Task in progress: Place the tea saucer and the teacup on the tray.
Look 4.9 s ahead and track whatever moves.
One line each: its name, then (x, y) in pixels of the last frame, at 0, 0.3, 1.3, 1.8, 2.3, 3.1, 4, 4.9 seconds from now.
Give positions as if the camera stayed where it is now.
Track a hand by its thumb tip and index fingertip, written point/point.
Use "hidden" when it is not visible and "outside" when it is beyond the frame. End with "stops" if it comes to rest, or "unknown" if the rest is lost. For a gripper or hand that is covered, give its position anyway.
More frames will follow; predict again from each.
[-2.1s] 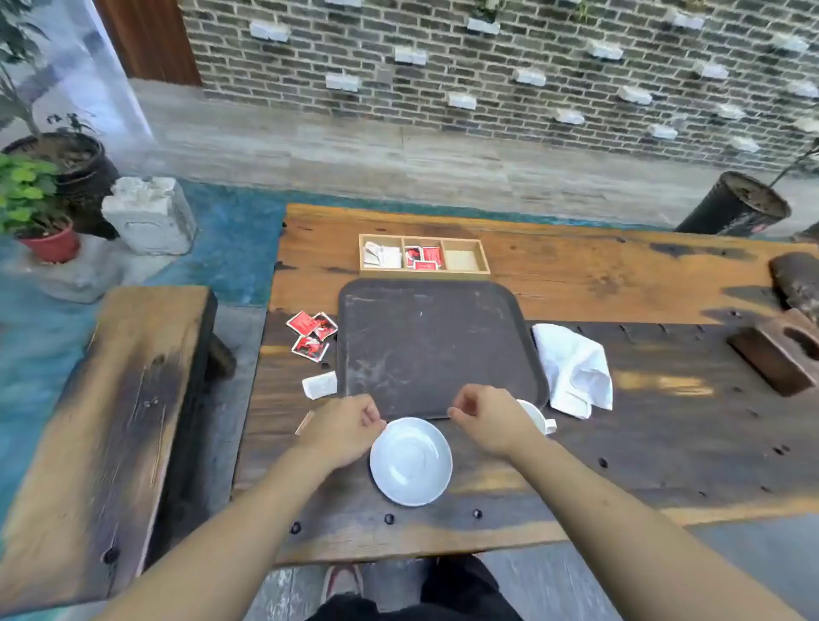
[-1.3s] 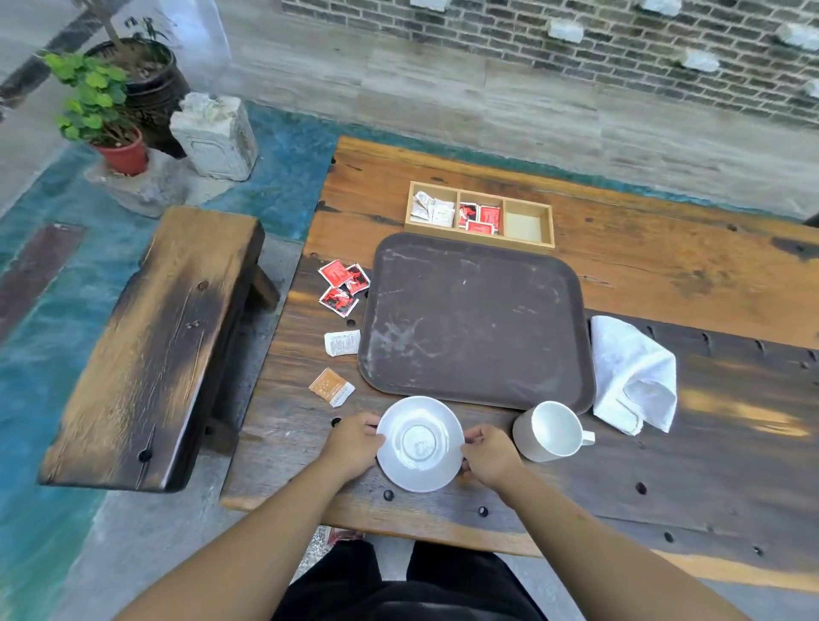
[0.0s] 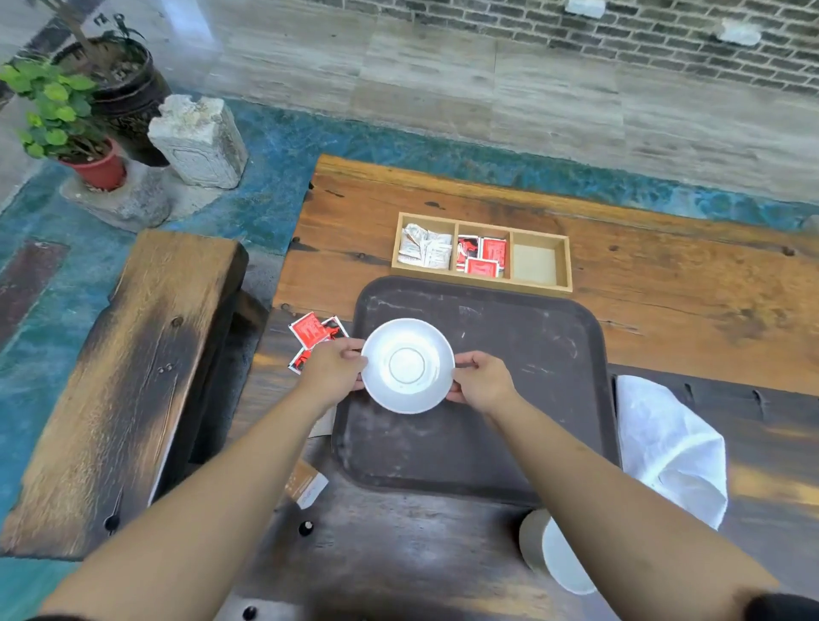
white saucer: (407, 366) (407, 339) (409, 347) stops
white teacup: (555, 552) (555, 552) (555, 552) (555, 552) (571, 557) (540, 538) (434, 353) (412, 323)
left hand: (359, 361)/(370, 347) (365, 337)/(370, 326) (402, 373)/(404, 369) (480, 497)/(481, 465) (476, 557)/(487, 491) (436, 509)/(436, 445) (398, 454)/(400, 395) (396, 447)/(399, 395)
right hand: (451, 375)/(451, 368) (442, 345)/(446, 341) (467, 373)/(461, 374) (571, 482)/(570, 485) (618, 564)/(609, 576) (583, 554)/(595, 577) (466, 361)/(463, 374) (443, 331)/(436, 345)

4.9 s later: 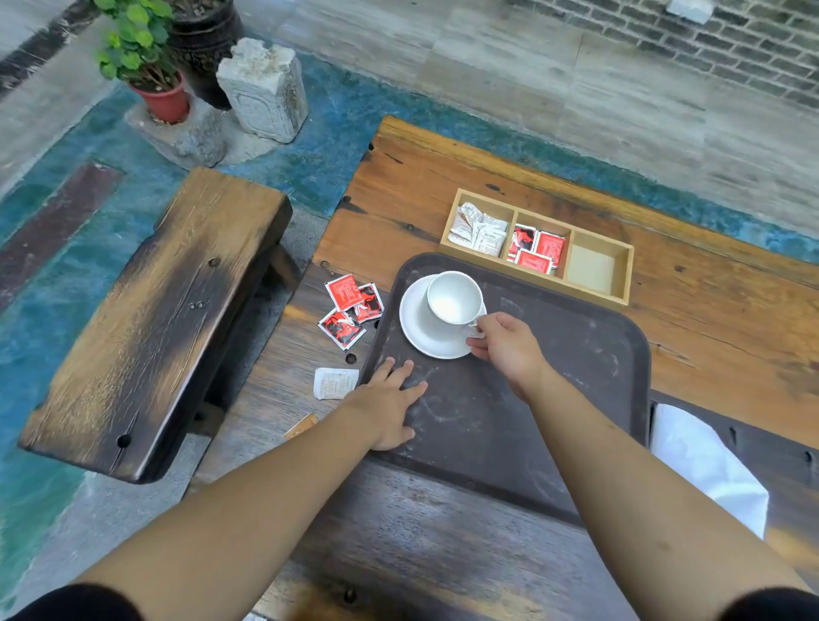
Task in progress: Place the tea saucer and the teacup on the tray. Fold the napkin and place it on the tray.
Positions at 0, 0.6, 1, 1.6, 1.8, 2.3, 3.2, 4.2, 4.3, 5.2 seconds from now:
white teacup: (453, 305) (454, 304) (454, 302) (456, 302) (456, 304) (500, 343) stops
white cloth napkin: (710, 467) (710, 467) (710, 467) (710, 467) (710, 467) (710, 467) (703, 502) (665, 517) (639, 508) (564, 471)
left hand: (412, 427)/(424, 376) (424, 328)/(419, 283) (446, 332)/(452, 271) (457, 335)/(446, 274) (443, 334)/(438, 283) (541, 493)/(528, 483) (737, 600)/(715, 558) (638, 481)/(640, 493) (615, 473)/(629, 488) (521, 511)/(512, 472)
right hand: (484, 318)/(472, 332) (469, 330)/(488, 309) (459, 329)/(481, 297) (458, 329)/(475, 288) (474, 330)/(482, 290) (605, 502)/(603, 492) (776, 590)/(779, 603) (713, 570)/(707, 559) (699, 559)/(691, 538) (572, 552)/(570, 520)

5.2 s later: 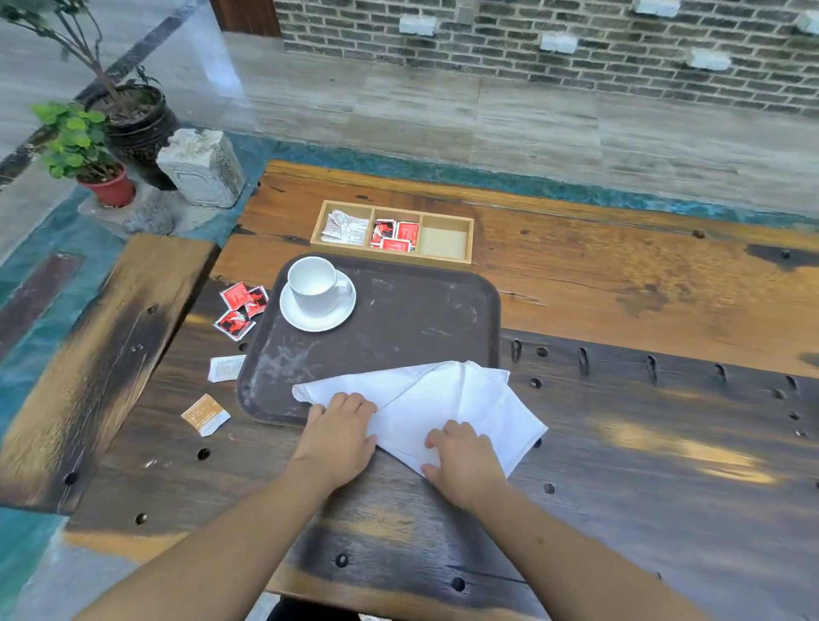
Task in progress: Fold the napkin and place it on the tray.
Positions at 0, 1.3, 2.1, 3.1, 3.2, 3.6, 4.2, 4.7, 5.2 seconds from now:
white cloth napkin: (435, 407) (417, 396) (399, 406) (398, 419) (398, 424) (410, 438) (423, 419) (426, 415) (408, 428)
left hand: (375, 432)/(372, 405) (358, 298)/(364, 284) (364, 488)/(367, 493) (177, 547)/(177, 558) (164, 560)/(159, 575) outside/(224, 569) (206, 521)/(200, 539) (273, 412)/(273, 423) (335, 348)/(330, 363)
right hand: (425, 460)/(429, 439) (444, 476)/(439, 475) (392, 504)/(392, 463) outside/(424, 615) outside outside outside (504, 551)/(501, 557) (528, 431)/(532, 451)

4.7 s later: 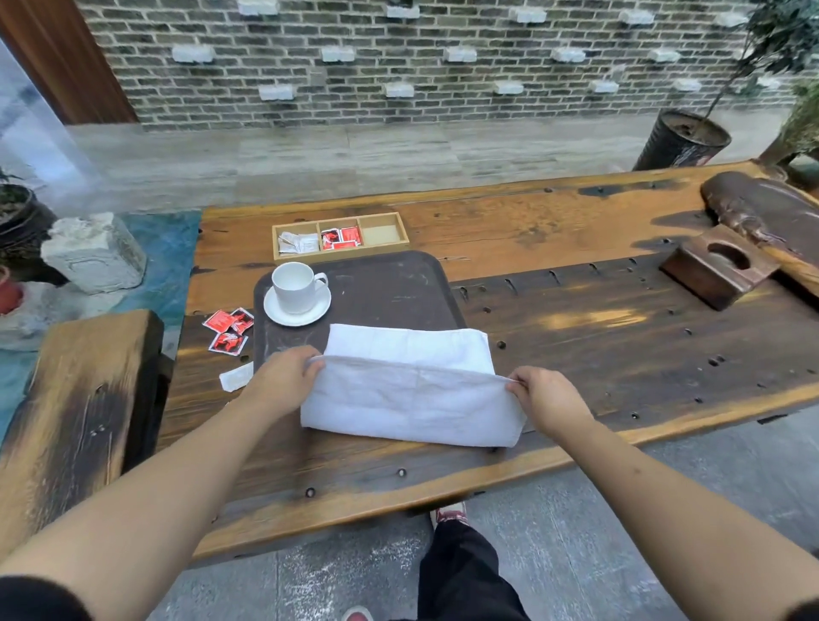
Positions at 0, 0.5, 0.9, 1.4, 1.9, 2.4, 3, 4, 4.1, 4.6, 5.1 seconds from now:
white cloth napkin: (409, 387) (418, 362) (412, 363) (417, 366) (406, 347) (371, 350) (358, 362) (352, 360) (353, 361) (355, 358) (361, 351)
left hand: (318, 360)/(318, 372) (338, 318)/(336, 333) (336, 318)/(333, 329) (410, 341)/(404, 342) (510, 347)/(466, 349) (395, 363)/(382, 372) (318, 370)/(314, 381) (333, 405)/(336, 390) (335, 408)/(340, 392) (329, 406)/(338, 386) (329, 365)/(332, 365)
right hand: (514, 382)/(513, 391) (496, 327)/(505, 334) (478, 322)/(484, 328) (479, 329)/(482, 327) (462, 314)/(455, 324) (408, 300)/(405, 308) (348, 313)/(348, 319) (399, 399)/(392, 391) (401, 412)/(393, 405) (396, 389)/(397, 392) (397, 386)/(393, 378)

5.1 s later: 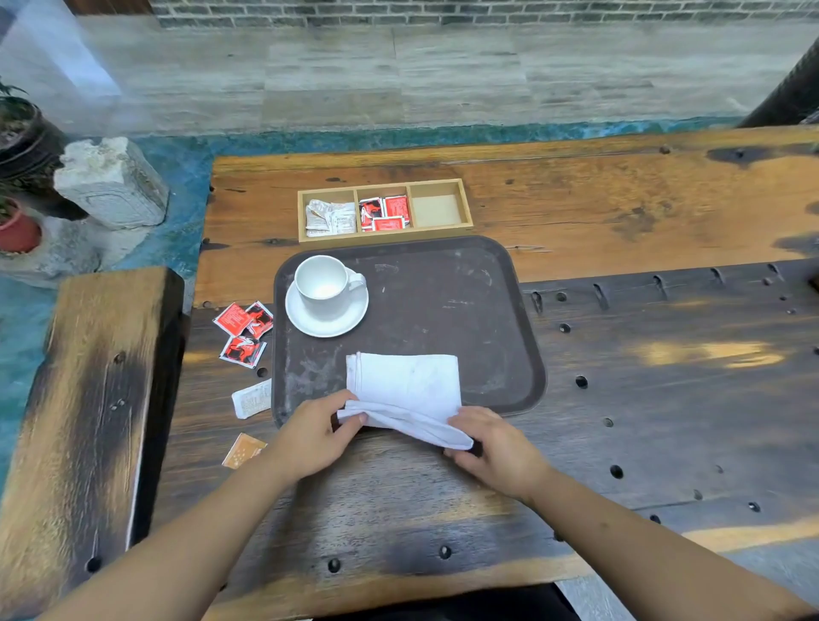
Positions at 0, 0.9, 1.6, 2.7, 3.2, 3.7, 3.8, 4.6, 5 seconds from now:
white cloth napkin: (404, 397) (410, 382) (411, 380) (350, 381) (355, 389) (361, 372) (371, 366) (441, 310) (449, 290)
left hand: (363, 417)/(367, 420) (364, 387)/(353, 379) (400, 406)/(409, 366) (342, 395)/(333, 392) (334, 406)/(338, 392) (342, 370)/(336, 380) (360, 368)/(358, 378) (423, 296)/(428, 302) (430, 282)/(426, 284)
right hand: (449, 451)/(443, 433) (454, 367)/(469, 378) (438, 380)/(453, 380) (355, 403)/(345, 401) (364, 376)/(373, 362) (379, 368)/(384, 358) (388, 370)/(387, 358) (461, 296)/(455, 310) (467, 285)/(468, 301)

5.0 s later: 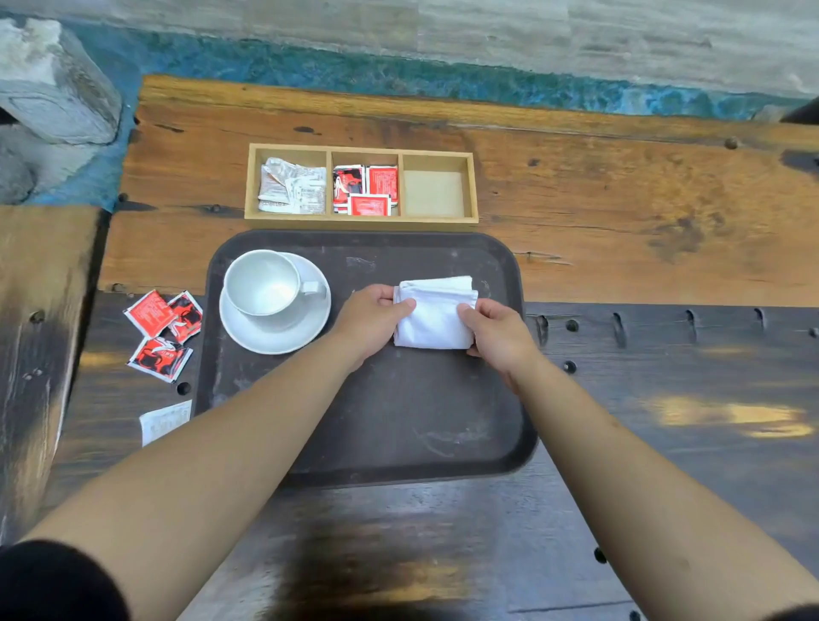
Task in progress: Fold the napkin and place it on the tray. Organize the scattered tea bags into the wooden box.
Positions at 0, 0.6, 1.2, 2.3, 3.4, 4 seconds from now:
white cloth napkin: (435, 314) (428, 305) (423, 307) (383, 311) stops
white tea bag: (165, 421) (165, 421) (165, 421) (165, 421) (177, 441) (178, 441)
left hand: (412, 299)/(407, 297) (410, 318)/(417, 292) (403, 330)/(409, 291) (159, 533)/(162, 471) (170, 458)/(160, 418) (148, 458)/(155, 423)
right hand: (460, 307)/(458, 326) (449, 321)/(452, 275) (443, 325)/(449, 283) (191, 427)/(198, 409) (141, 374)/(153, 336) (155, 361)/(141, 288)

